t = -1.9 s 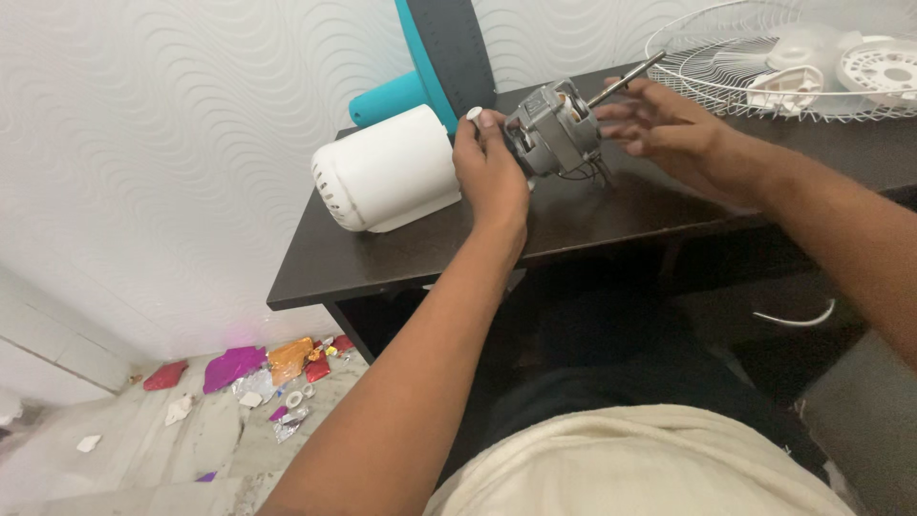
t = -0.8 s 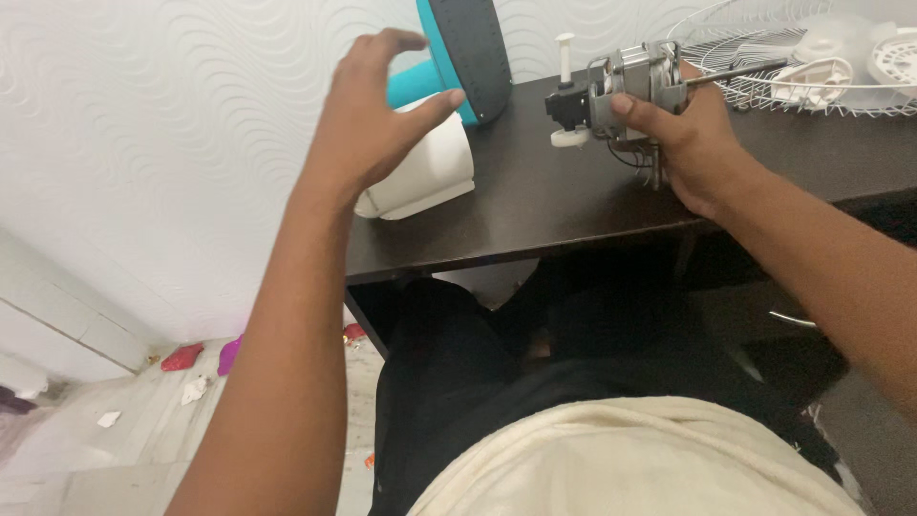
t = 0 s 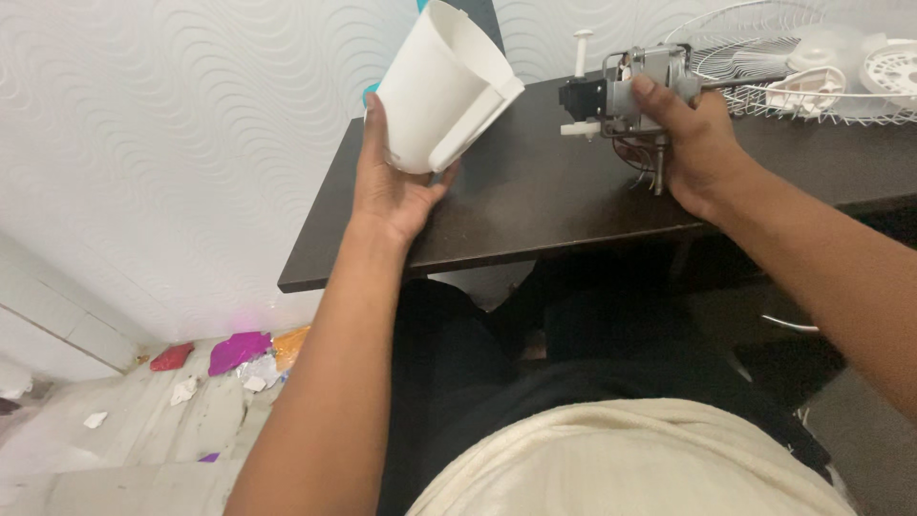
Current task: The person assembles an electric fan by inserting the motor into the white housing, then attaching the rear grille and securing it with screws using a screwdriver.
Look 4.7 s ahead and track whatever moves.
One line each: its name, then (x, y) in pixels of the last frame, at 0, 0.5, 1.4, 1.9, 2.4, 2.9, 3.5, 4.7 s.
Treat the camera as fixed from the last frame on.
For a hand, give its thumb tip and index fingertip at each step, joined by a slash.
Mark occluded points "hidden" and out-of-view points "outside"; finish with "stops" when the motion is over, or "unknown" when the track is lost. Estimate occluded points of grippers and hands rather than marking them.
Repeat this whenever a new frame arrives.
grey metal fan motor with shaft: (646, 89) (654, 58) (582, 66) (589, 70) (586, 55) (492, 25) (458, 65) (574, 107)
white plastic motor housing: (443, 90) (449, 100) (421, 106) (465, 103) (523, 123) (482, 110) (424, 106) (484, 122)
left hand: (372, 100)/(406, 110) (386, 117)/(410, 108) (387, 118)/(402, 105) (463, 144)/(434, 88) (560, 203)/(498, 115) (546, 170)/(497, 117) (520, 154)/(456, 120) (499, 204)/(450, 102)
right hand: (638, 85)/(640, 86) (649, 54)/(633, 68) (558, 93)/(567, 47) (564, 134)/(576, 42) (584, 124)/(591, 29) (490, 91)/(484, 25) (420, 58)/(435, 43) (538, 119)/(530, 97)

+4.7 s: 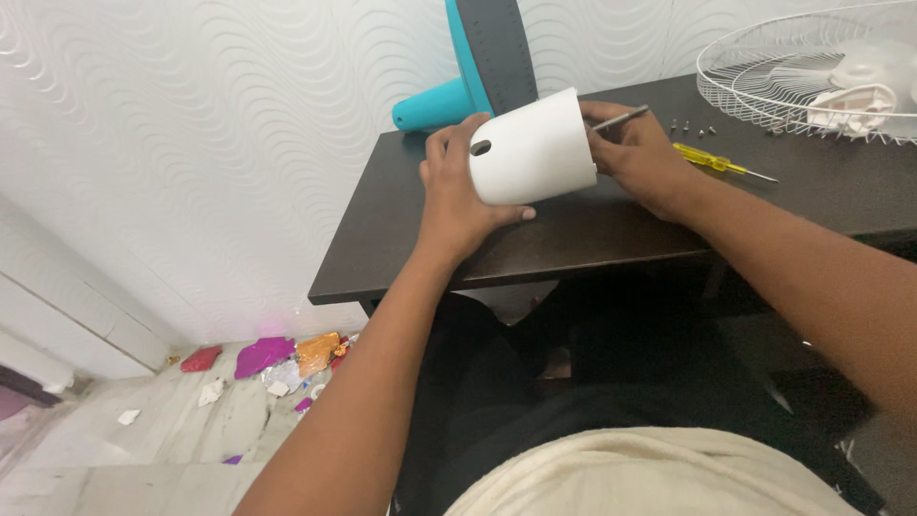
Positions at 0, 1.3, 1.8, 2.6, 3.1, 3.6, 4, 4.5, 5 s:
grey metal fan motor with shaft: (608, 125) (606, 93) (527, 101) (515, 125) (509, 63) (526, 73) (533, 75) (523, 72) (523, 81)
white plastic motor housing: (533, 149) (535, 140) (548, 150) (535, 150) (536, 127) (545, 136) (545, 138) (550, 128) (549, 131)
left hand: (528, 220)/(483, 118) (540, 199)/(486, 127) (526, 205)/(517, 165) (517, 207)/(503, 187) (511, 196)/(497, 198) (504, 199)/(497, 192) (529, 32)/(528, 28) (526, 13)/(523, 22) (528, 35)/(515, 41)
right hand: (571, 137)/(563, 114) (580, 109)/(574, 101) (510, 97)/(533, 72) (553, 172)/(605, 47) (547, 161)/(554, 126) (551, 179)/(562, 117) (549, 185)/(557, 120) (552, 176)/(564, 104) (546, 179)/(576, 111)

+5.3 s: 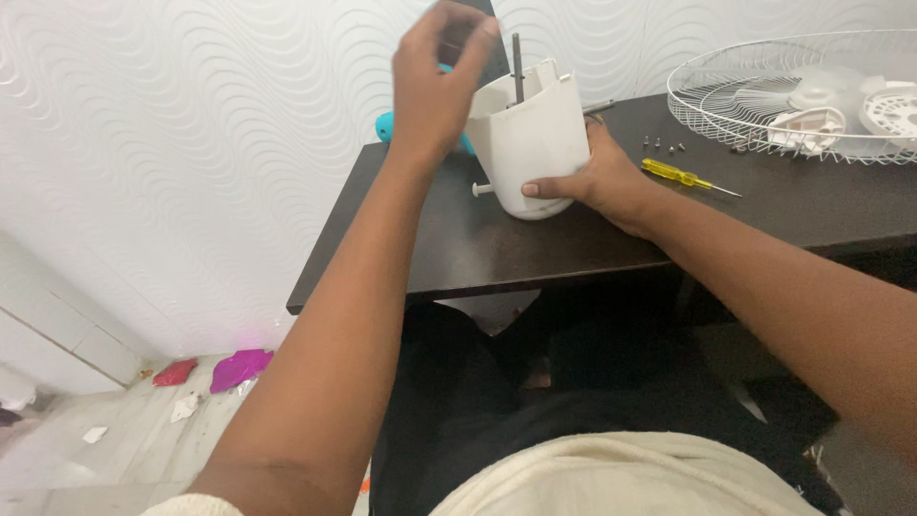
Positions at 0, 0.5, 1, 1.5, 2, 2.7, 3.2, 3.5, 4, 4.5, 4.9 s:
grey metal fan motor with shaft: (519, 92) (545, 71) (539, 68) (513, 80) (528, 67) (518, 108) (514, 121) (508, 126) (521, 132) (556, 128) (584, 135)
left hand: (480, 43)/(476, 43) (493, 182)/(493, 179) (481, 186)/(478, 187) (490, 201)/(481, 198) (475, 198)/(478, 190) (519, 196)/(453, 120) (558, 167)/(480, 114) (553, 169)/(475, 115) (554, 181)/(478, 101) (528, 146)/(463, 87) (463, 124)/(487, 134)
right hand: (528, 191)/(555, 126) (537, 178)/(536, 135) (539, 173)/(546, 129) (537, 177)/(546, 128) (539, 172)/(544, 130) (538, 192)/(536, 144) (539, 191)/(561, 113) (573, 163)/(567, 110) (544, 113)/(530, 103) (598, 101)/(581, 102) (607, 106)/(590, 113)

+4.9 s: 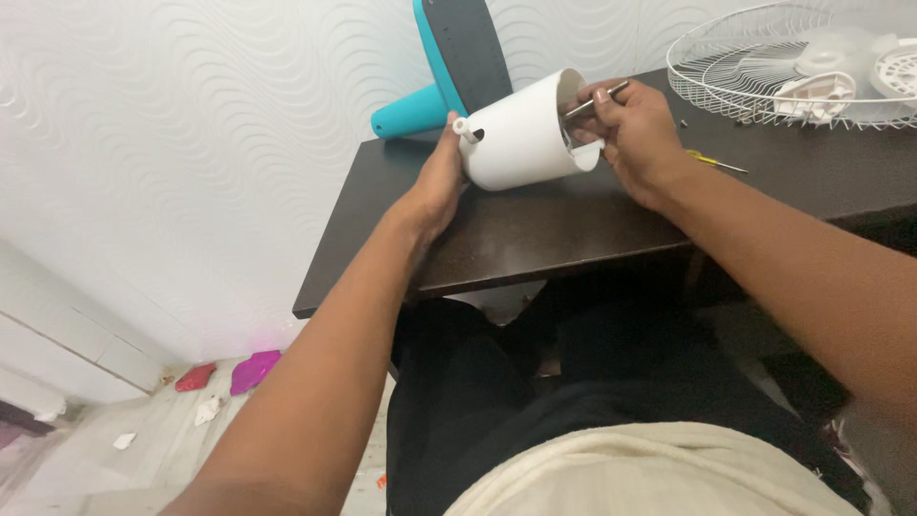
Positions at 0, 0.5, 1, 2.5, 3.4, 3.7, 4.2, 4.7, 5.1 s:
grey metal fan motor with shaft: (576, 118) (615, 93) (619, 96) (614, 105) (608, 99) (598, 108) hidden hidden hidden
white plastic motor housing: (526, 135) (538, 141) (548, 146) (532, 147) (527, 144) (523, 144) (508, 143) (522, 145) (521, 145)
left hand: (451, 113)/(478, 122) (499, 144)/(460, 125) (519, 176)/(486, 142) (483, 131)/(476, 131) (508, 162)/(472, 127) (514, 158)/(469, 129) (500, 149)/(460, 129) (518, 172)/(470, 128) (510, 166)/(464, 118)
right hand: (598, 86)/(581, 94) (600, 89)/(583, 102) (595, 109)/(584, 112) (599, 100)/(587, 109) (591, 96)/(581, 109) (578, 112)/(565, 115) (564, 114)/(595, 92) (520, 168)/(573, 102) (519, 167)/(579, 116)

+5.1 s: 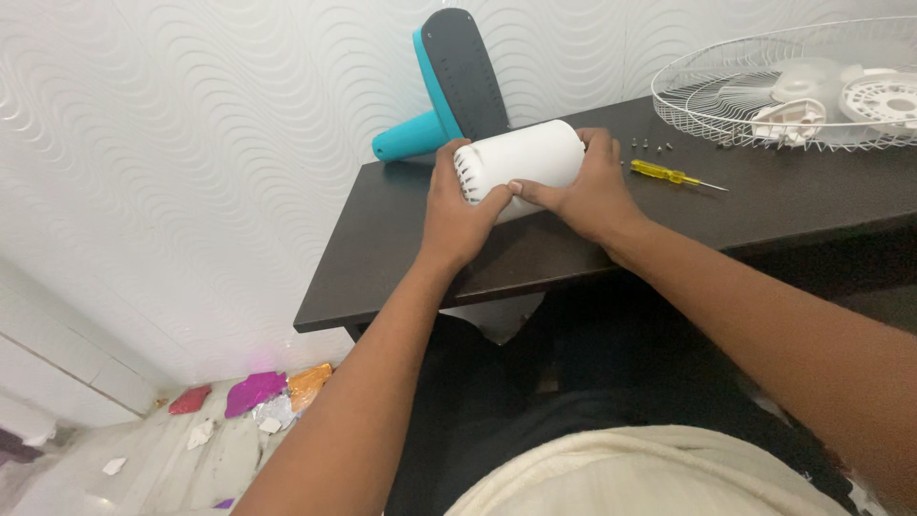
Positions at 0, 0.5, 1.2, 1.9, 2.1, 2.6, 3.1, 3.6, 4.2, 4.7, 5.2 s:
grey metal fan motor with shaft: hidden (572, 190) (536, 167) (553, 145) (572, 156) (559, 154) (533, 145) (532, 150) stops
white plastic motor housing: (520, 166) (509, 165) (443, 176) (411, 183) stops
round white slotted motor cover: (878, 99) (878, 99) (878, 99) (878, 99) (878, 99) (878, 99) (874, 95) (806, 18) (578, 67) (575, 126) (566, 116)
left hand: (511, 186)/(466, 141) (480, 171)/(445, 144) (414, 181)/(377, 151) (563, 199)/(534, 111) (584, 188)/(560, 78) (579, 195)/(551, 98) (590, 165)/(510, 89) (588, 170)/(510, 94) (581, 173)/(496, 94) (581, 172)/(493, 95) (575, 166)/(486, 103)
right hand: (519, 187)/(575, 138) (575, 189)/(563, 130) (577, 160)/(584, 160) (585, 136)/(591, 139) (580, 137)/(586, 136) (624, 120)/(638, 91) (829, 121)/(890, 65) outside (594, 30)/(591, 39) (577, 97)/(585, 79) (565, 87)/(582, 86)

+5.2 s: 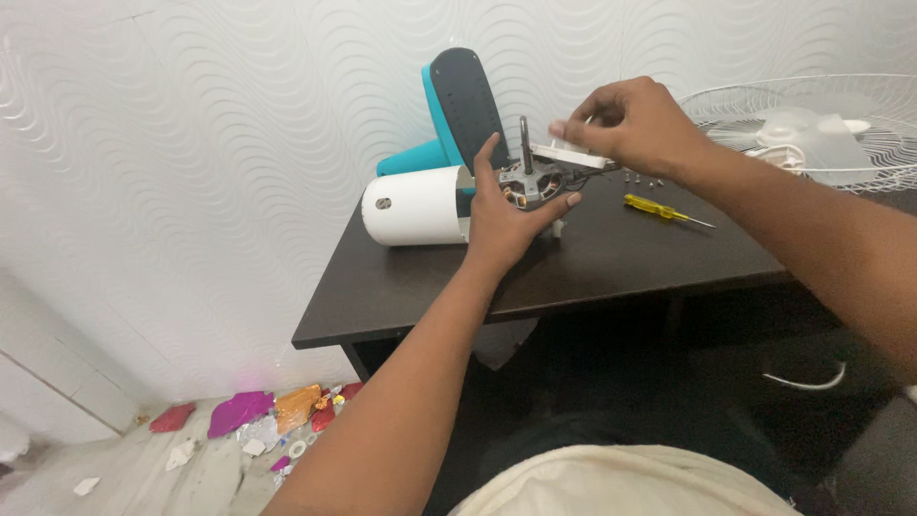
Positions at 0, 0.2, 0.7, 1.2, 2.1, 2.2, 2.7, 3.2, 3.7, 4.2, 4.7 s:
grey metal fan motor with shaft: (529, 185) (529, 184) (529, 186) (530, 159) (536, 206) stops
round white slotted motor cover: (570, 153) (576, 158) (518, 138) (533, 176) (548, 171) stops
small metal screw: (651, 183) (651, 183) (651, 183) (651, 183) (651, 183) (651, 183) (651, 183) (651, 183) (623, 180) (596, 177) (568, 174)
left hand: (574, 198)/(492, 136) (574, 199)/(492, 137) (575, 202)/(495, 141) (571, 206)/(475, 145) (570, 218)/(495, 128) (570, 218)/(500, 127) (571, 215)/(510, 131) (565, 205)/(489, 130) stops
right hand: (566, 127)/(581, 127) (571, 146)/(581, 128) (521, 135)/(507, 89) (530, 176)/(515, 117) (543, 181)/(544, 152) (543, 183)/(545, 153) (556, 163)/(556, 108) (671, 171)/(666, 157) (659, 193)/(642, 190) (649, 182)/(643, 173) (595, 175)/(570, 166)

